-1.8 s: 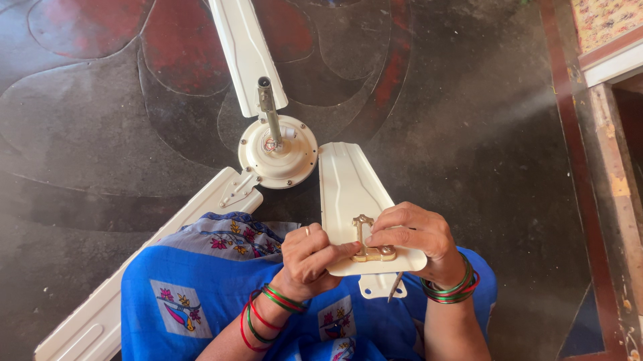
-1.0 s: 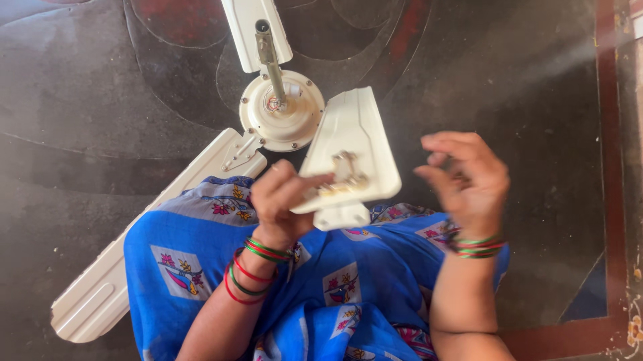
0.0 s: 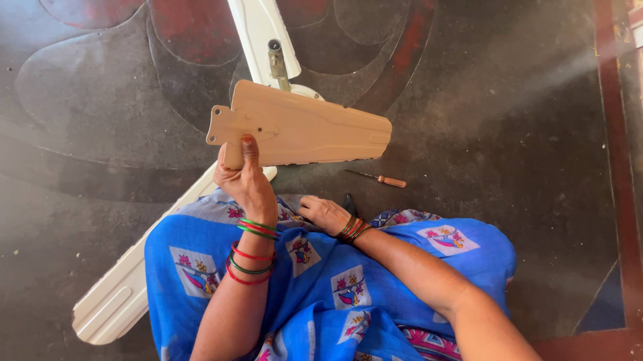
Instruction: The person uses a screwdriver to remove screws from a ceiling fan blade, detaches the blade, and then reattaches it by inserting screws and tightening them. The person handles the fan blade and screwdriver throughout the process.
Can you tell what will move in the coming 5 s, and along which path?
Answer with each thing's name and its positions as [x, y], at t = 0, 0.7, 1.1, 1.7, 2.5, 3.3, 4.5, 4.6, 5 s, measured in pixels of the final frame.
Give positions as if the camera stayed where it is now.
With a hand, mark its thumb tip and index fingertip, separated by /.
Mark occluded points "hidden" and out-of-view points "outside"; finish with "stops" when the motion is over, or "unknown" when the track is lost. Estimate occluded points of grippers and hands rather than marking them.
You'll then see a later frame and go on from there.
cream fan blade with mounting bracket: [309, 128] [314, 134] [370, 146] [400, 172] [374, 284] [375, 285] [371, 280] [373, 283] [376, 286]
gold T-shaped blade ornament: hidden hidden hidden hidden [279, 235] [289, 222] [295, 217] [295, 216] [294, 221]
left hand: [246, 137]/[255, 148] [236, 137]/[250, 141] [232, 133]/[243, 141] [245, 132]/[254, 138] [270, 197]/[274, 212] [277, 193]/[288, 185] [264, 196]/[288, 188] [261, 193]/[287, 189] [264, 192]/[282, 197]
right hand: [306, 218]/[300, 213] [311, 211]/[304, 208] [320, 188]/[315, 182] [556, 178]/[567, 172] [346, 248]/[343, 235] [317, 234]/[304, 215] [314, 234]/[307, 221] [312, 234]/[306, 221] [309, 240]/[308, 226]

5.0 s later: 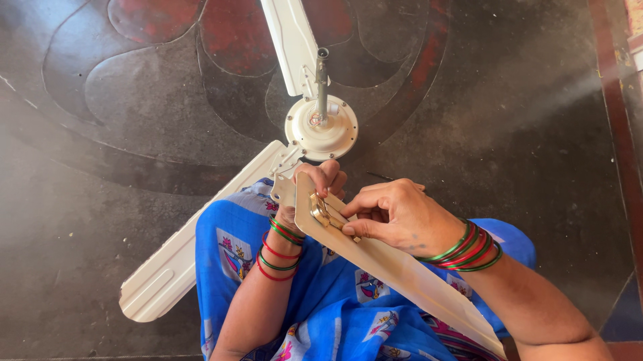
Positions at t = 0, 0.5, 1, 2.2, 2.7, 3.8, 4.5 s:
cream fan blade with mounting bracket: [407, 276] [410, 267] [399, 213] [402, 212] [400, 215] [394, 215] [391, 218]
left hand: [305, 190]/[319, 196] [314, 197]/[324, 188] [320, 147]/[320, 150] [321, 146]/[325, 144] [321, 147]/[327, 147] stops
right hand: [345, 232]/[343, 222] [352, 222]/[340, 208] [418, 138]/[416, 135] [390, 176]/[389, 164] [367, 175]/[372, 162] [352, 160]/[350, 151] [350, 159]/[349, 155]

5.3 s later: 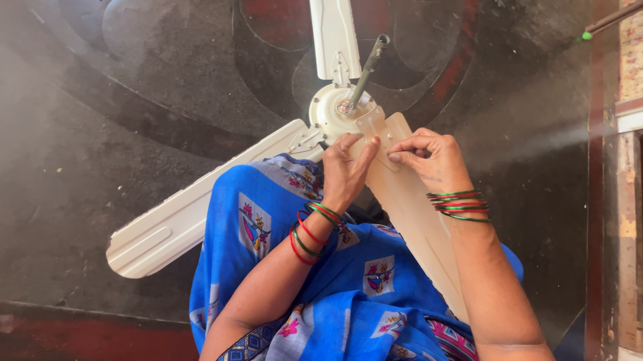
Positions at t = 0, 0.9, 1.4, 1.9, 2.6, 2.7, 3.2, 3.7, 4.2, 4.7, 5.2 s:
cream fan blade with mounting bracket: [420, 221] [435, 230] [427, 232] [429, 234] [434, 236] [435, 235] [434, 239] [433, 253] [432, 251] [430, 254] [433, 256]
left hand: [376, 140]/[367, 139] [380, 145]/[369, 142] [376, 146]/[365, 148] [377, 147]/[366, 149] [379, 147]/[370, 152] [383, 149]/[377, 153] [382, 150]/[377, 147] stops
right hand: [389, 160]/[392, 151] [389, 157]/[404, 122] [388, 159]/[402, 127] [390, 161]/[392, 133] [388, 161]/[395, 135] [387, 162]/[395, 136] [397, 161]/[411, 121] [388, 168]/[392, 163] [394, 171]/[389, 163] [391, 172]/[396, 168] [398, 171]/[396, 162]

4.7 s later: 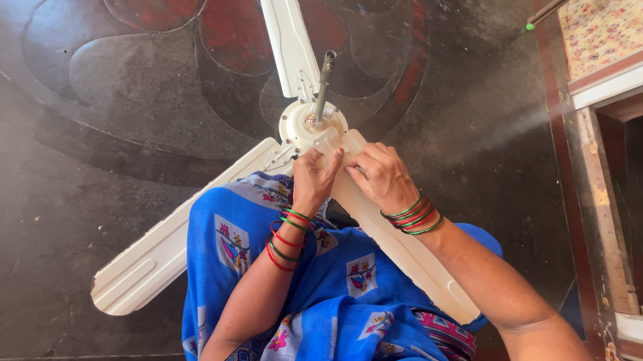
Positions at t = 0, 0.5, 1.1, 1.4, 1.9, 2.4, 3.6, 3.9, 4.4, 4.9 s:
left hand: [340, 151]/[337, 147] [340, 152]/[336, 151] [341, 152]/[338, 149] [339, 153]/[332, 159] [342, 154]/[338, 153] [342, 156]/[335, 157] [340, 154]/[335, 156] [340, 154]/[333, 162] [340, 156]/[334, 156] [338, 157]/[330, 162]
right hand: [351, 171]/[355, 166] [356, 169]/[353, 161] [353, 171]/[351, 164] [359, 174]/[349, 165] [353, 173]/[356, 167] [353, 175]/[357, 169] [365, 171]/[357, 163] [365, 179]/[355, 169] [361, 180]/[353, 170] [353, 174]/[352, 165]

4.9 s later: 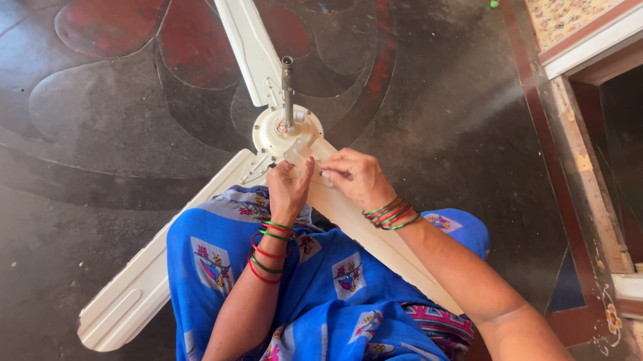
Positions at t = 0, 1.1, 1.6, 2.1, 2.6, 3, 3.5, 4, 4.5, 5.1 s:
cream fan blade with mounting bracket: [380, 238] [378, 236] [378, 238] [377, 239] [381, 233] [383, 231] [420, 244] [496, 266] [461, 245] [430, 239]
gold T-shaped blade ornament: hidden hidden hidden hidden hidden hidden hidden [430, 270] [385, 237] [356, 228]
left hand: [311, 158]/[305, 164] [313, 158]/[309, 158] [312, 159]/[308, 157] [311, 159]/[308, 158] [312, 160]/[308, 162] [313, 162]/[309, 158] [364, 233]/[342, 222] [397, 233]/[366, 206] [346, 247]/[356, 271] [342, 242]/[352, 231]
right hand: [327, 174]/[324, 165] [325, 174]/[324, 167] [325, 173]/[327, 168] [323, 173]/[322, 166] [332, 169]/[343, 140] [326, 178]/[328, 164] [386, 247]/[410, 229] [442, 297]/[466, 283] [395, 254]/[403, 249] [359, 246]/[369, 230]

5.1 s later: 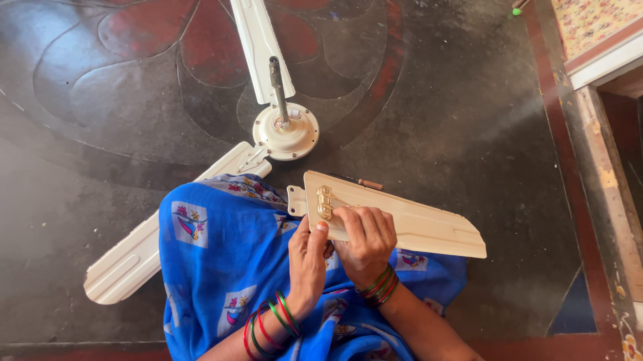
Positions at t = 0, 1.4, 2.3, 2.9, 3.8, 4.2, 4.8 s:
cream fan blade with mounting bracket: [400, 223] [398, 214] [379, 209] [358, 202] [352, 195] stops
gold T-shaped blade ornament: [328, 206] [325, 198] [346, 174] [344, 176] [338, 171] [331, 166] [324, 168]
left hand: [320, 222]/[332, 215] [311, 206]/[325, 218] [315, 197]/[330, 206] [323, 184]/[344, 200] [320, 177]/[349, 187] [320, 174]/[351, 183] [322, 171]/[332, 197]
right hand: [331, 224]/[338, 208] [337, 215]/[336, 192] [359, 187]/[352, 176] [356, 189]/[354, 176] [355, 185]/[354, 169] [353, 184]/[350, 168] [341, 190]/[336, 179]

